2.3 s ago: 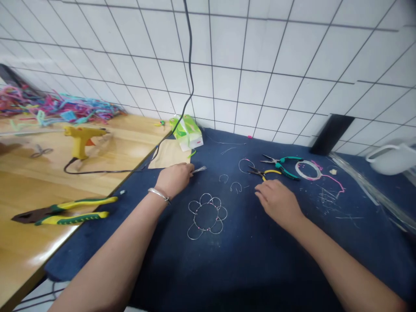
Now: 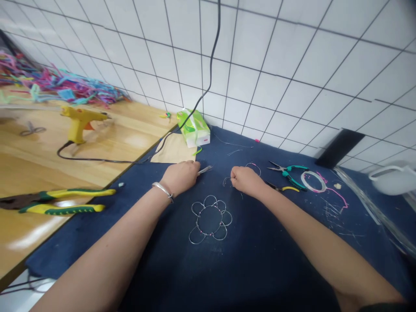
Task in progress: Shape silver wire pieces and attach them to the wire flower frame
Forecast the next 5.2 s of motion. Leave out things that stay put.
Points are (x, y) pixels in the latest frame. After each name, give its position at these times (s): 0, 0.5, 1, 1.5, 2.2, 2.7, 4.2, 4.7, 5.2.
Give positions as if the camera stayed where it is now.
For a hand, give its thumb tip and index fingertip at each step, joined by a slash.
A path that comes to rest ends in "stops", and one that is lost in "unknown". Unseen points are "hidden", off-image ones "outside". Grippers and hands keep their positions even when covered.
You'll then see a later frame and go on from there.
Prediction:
U-shaped silver wire piece: (230, 181) (223, 173) stops
short silver wire piece: hidden hidden hidden (246, 191) (276, 217) (291, 208) (301, 228) (301, 228) (300, 222)
left hand: (199, 172)/(196, 172) (199, 170)/(197, 172) (200, 166)/(200, 169) (235, 191)/(240, 193) (266, 218)/(270, 221) (279, 210)/(284, 217) (315, 239)/(301, 236) (314, 239)/(302, 240) (306, 226)/(299, 229)
right hand: (235, 179)/(234, 179) (229, 168)/(229, 168) (242, 181)/(242, 183) (259, 193)/(256, 186) (290, 219)/(281, 213) (305, 209)/(296, 204) (306, 214)/(302, 215) (304, 215)/(302, 217) (303, 208)/(300, 201)

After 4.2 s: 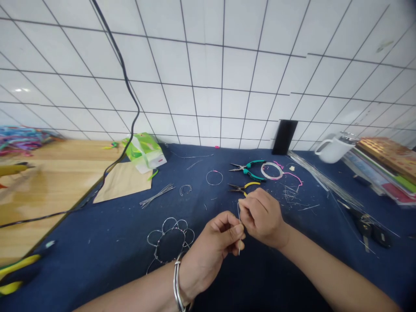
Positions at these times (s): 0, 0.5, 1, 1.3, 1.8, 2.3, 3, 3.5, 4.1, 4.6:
short silver wire piece: (239, 221) (240, 222) (236, 216) (217, 199) (220, 202) (221, 204) (226, 210) (243, 245) (247, 253) (243, 252)
left hand: (247, 228)/(239, 229) (247, 229)/(240, 233) (240, 218)/(237, 223) (218, 197)/(219, 199) (220, 199)/(220, 200) (220, 199)/(219, 200) (224, 205)/(224, 207) (227, 241)/(243, 239) (226, 258)/(250, 250) (234, 247)/(240, 244)
right hand: (245, 206)/(240, 208) (244, 207)/(242, 210) (243, 201)/(238, 195) (233, 216)/(229, 211) (232, 216)/(227, 214) (230, 214)/(228, 219) (229, 217)/(230, 220) (225, 224)/(229, 227) (226, 220)/(230, 227) (229, 217)/(231, 224)

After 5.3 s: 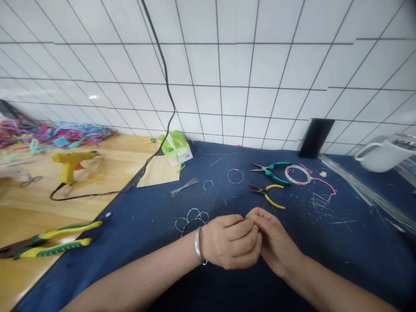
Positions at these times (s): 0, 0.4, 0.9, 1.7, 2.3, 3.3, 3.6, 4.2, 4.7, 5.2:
short silver wire piece: (256, 227) (242, 219) (215, 209) (186, 198) stops
short silver wire piece: hidden hidden hidden hidden hidden hidden hidden hidden (189, 176) (241, 209)
left hand: (255, 249)/(260, 243) (233, 222)/(239, 219) (186, 189)/(189, 191) (183, 186)/(182, 187) (180, 178)/(181, 181) (183, 182)/(184, 182) (182, 182)/(184, 184) (180, 182)/(184, 182) (182, 181)/(188, 177) (229, 212)/(238, 208)
right hand: (251, 216)/(256, 224) (247, 214)/(242, 218) (240, 222)/(236, 224) (237, 224)/(233, 228) (235, 226)/(232, 229) (235, 227)/(230, 231) (235, 227)/(230, 231) (234, 227)/(229, 231) (236, 226)/(231, 229) (253, 212)/(247, 213)

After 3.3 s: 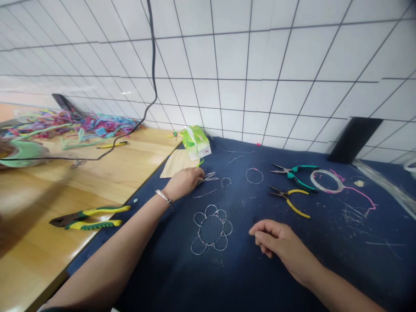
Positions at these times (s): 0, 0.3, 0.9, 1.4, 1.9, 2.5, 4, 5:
short silver wire piece: hidden hidden hidden (209, 172) (267, 215) (274, 206) (295, 258) (269, 219)
left hand: (202, 178)/(203, 178) (201, 178)/(203, 180) (199, 178)/(203, 178) (202, 177)/(208, 174) (253, 217)/(263, 213) (262, 208)/(270, 204) (303, 256)/(297, 268) (267, 210)/(268, 210)
right hand: (257, 233)/(251, 236) (256, 233)/(250, 236) (255, 233)/(250, 236) (257, 232)/(252, 234) (280, 221)/(272, 220) (290, 214)/(284, 218) (294, 225)/(291, 228) (270, 228)/(269, 234)

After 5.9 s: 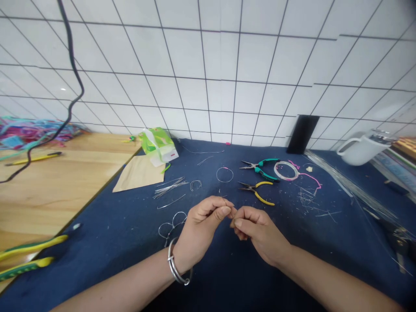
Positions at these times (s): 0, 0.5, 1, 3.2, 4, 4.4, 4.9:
short silver wire piece: (233, 215) (248, 253) (251, 259) hidden (171, 202) stops
left hand: (229, 208)/(232, 210) (234, 245)/(253, 241) (237, 250)/(252, 243) unknown
right hand: (235, 221)/(236, 228) (235, 225)/(240, 234) (240, 217)/(239, 228) (221, 225)/(216, 230) stops

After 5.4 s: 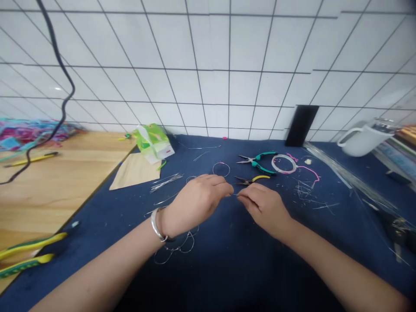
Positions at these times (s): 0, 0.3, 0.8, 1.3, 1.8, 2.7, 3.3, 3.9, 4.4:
short silver wire piece: (235, 195) (238, 188) (231, 198) (232, 194) (235, 195) (247, 217) (222, 189) (232, 201) (238, 214)
left hand: (225, 192)/(231, 195) (214, 186)/(219, 188) (224, 199)/(227, 202) (221, 197)/(225, 200) (226, 201)/(225, 209) (251, 220)/(249, 229) (225, 191)/(227, 192) (231, 198)/(233, 199) (232, 212)/(244, 214)
right hand: (241, 198)/(235, 198) (248, 192)/(242, 198) (240, 198)/(234, 200) (245, 193)/(239, 192) (248, 194)/(243, 196) (251, 200)/(246, 203) (233, 209)/(230, 212) (234, 210)/(234, 216) (233, 215)/(238, 222)

